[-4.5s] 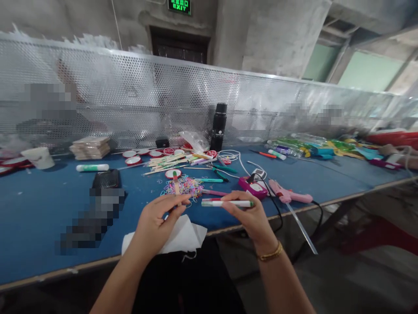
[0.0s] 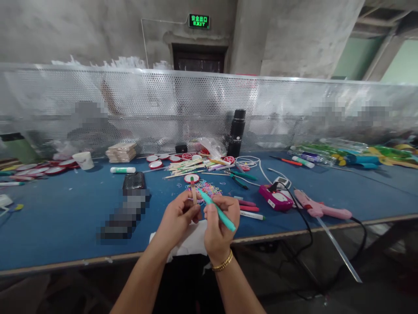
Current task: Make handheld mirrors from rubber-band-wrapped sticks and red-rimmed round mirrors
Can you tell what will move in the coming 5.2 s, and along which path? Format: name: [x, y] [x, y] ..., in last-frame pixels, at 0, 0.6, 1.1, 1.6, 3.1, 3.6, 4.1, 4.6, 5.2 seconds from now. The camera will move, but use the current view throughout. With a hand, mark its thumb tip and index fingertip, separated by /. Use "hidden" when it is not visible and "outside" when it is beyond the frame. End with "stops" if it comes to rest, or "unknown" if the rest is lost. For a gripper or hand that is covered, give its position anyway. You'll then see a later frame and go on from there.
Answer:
teal marker: [216, 209] [209, 211] [211, 211] [209, 211] [213, 198] [207, 198] [205, 199] [209, 209] [201, 213]
wooden craft stick with colored stripes: [194, 192] [192, 192] [192, 192] [192, 192] [194, 190] [175, 189] [184, 193] [186, 191] [187, 191]
left hand: [204, 206]/[202, 204] [202, 209]/[197, 211] [203, 208]/[198, 211] [203, 208]/[199, 210] [199, 203]/[199, 208] [188, 190]/[185, 193] [196, 202]/[192, 206] [196, 203]/[192, 209] [194, 204]/[191, 215]
right hand: [213, 205]/[211, 205] [205, 204]/[205, 211] [207, 204]/[206, 211] [206, 204]/[205, 210] [202, 196]/[206, 189] [202, 191]/[203, 184] [205, 197]/[201, 184] [202, 200]/[198, 198] [196, 206]/[198, 206]

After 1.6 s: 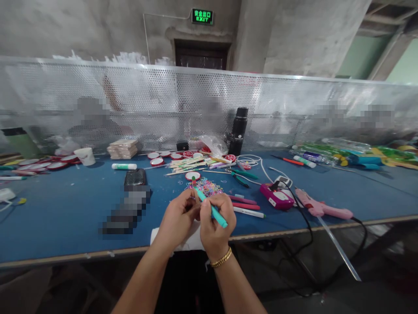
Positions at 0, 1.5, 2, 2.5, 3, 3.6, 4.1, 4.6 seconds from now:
teal marker: [211, 208] [214, 195] [209, 195] [206, 196] [211, 205] [203, 209] stops
wooden craft stick with colored stripes: [193, 188] [196, 187] [177, 185] [186, 190] [188, 188] [188, 188] [185, 188] [185, 187]
left hand: [204, 204]/[200, 207] [200, 200]/[201, 205] [189, 187]/[186, 190] [198, 198]/[193, 203] [198, 200]/[193, 205] [195, 201]/[192, 211] stops
right hand: [208, 201]/[207, 207] [203, 193]/[208, 186] [204, 188]/[205, 181] [206, 194]/[203, 181] [204, 197]/[199, 195] [197, 202]/[199, 203] stops

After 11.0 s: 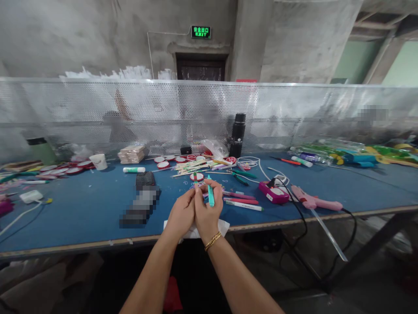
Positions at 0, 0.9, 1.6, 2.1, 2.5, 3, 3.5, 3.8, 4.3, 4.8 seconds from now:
left hand: [198, 195]/[206, 193] [201, 195]/[208, 192] [202, 195]/[203, 202] [200, 195]/[202, 202] stops
right hand: [199, 188]/[204, 183] [201, 188]/[206, 183] [216, 190]/[206, 185] [204, 193]/[204, 195] stops

